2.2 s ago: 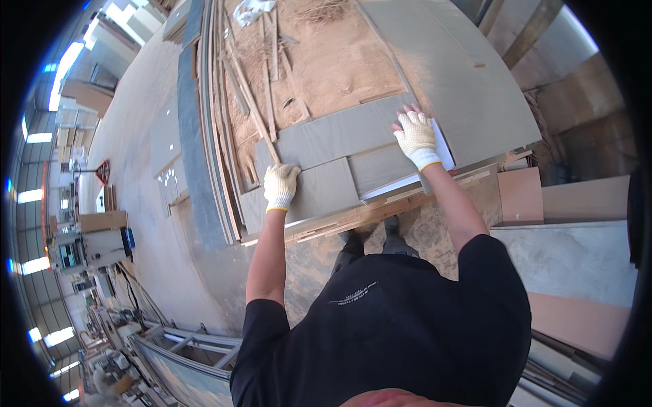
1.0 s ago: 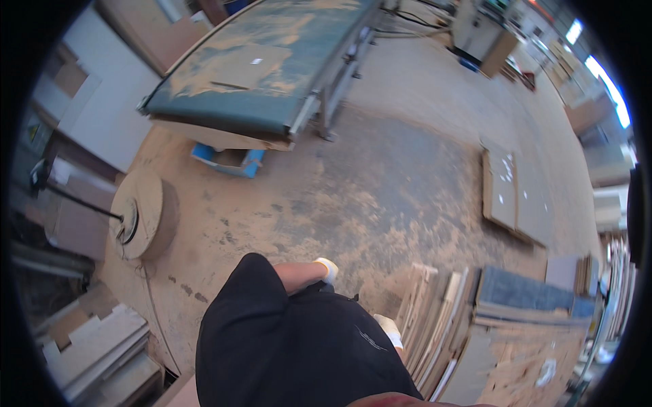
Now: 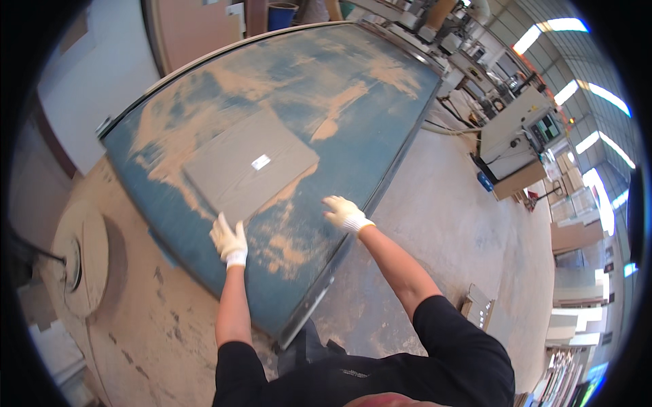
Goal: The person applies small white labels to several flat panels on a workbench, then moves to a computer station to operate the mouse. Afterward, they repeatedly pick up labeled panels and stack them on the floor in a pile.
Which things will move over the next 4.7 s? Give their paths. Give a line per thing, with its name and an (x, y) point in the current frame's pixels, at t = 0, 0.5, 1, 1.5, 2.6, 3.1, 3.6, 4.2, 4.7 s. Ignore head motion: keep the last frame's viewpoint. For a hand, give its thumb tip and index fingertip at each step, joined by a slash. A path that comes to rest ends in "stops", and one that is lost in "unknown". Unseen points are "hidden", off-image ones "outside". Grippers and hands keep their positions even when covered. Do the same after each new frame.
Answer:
grey-brown wood panel with white label: (251, 166) (252, 164) (393, 199) (491, 232) (467, 310) (466, 313) (466, 313) hidden hidden
left hand: (240, 223)/(220, 214) (220, 235)/(209, 232) (353, 217)/(341, 218) (467, 198)/(457, 200) (467, 287)/(464, 283) (473, 285)/(471, 290) (501, 230)/(501, 235) (513, 182)/(514, 189) (516, 169)/(514, 172)
right hand: (324, 214)/(324, 200) (291, 168)/(300, 158) (410, 161)/(399, 157) (489, 263)/(482, 267) (449, 321)/(444, 319) (476, 284)/(475, 281) (506, 234)/(501, 234) (519, 186)/(514, 184) (517, 177)/(516, 180)

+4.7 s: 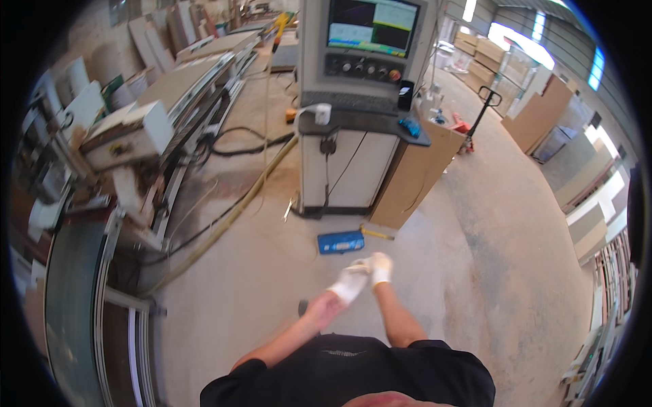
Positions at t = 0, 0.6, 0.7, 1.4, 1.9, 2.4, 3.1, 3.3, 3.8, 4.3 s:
pair of white work gloves: hidden (352, 205) (382, 200) (415, 160) (359, 121) (356, 112) (352, 119) stops
left hand: (331, 285)/(339, 284) (366, 204)/(363, 212) (390, 206)/(387, 213) (409, 169)/(401, 181) (365, 119)/(359, 117) (357, 120)/(367, 113) (355, 160)/(355, 145) (339, 234)/(339, 222) (333, 288)/(334, 290) (334, 285)/(333, 287)
right hand: (373, 254)/(373, 261) (426, 183)/(394, 174) (433, 168)/(393, 165) (448, 184)/(428, 185) (403, 131)/(409, 119) (398, 136)/(402, 124) (400, 137)/(399, 125) stops

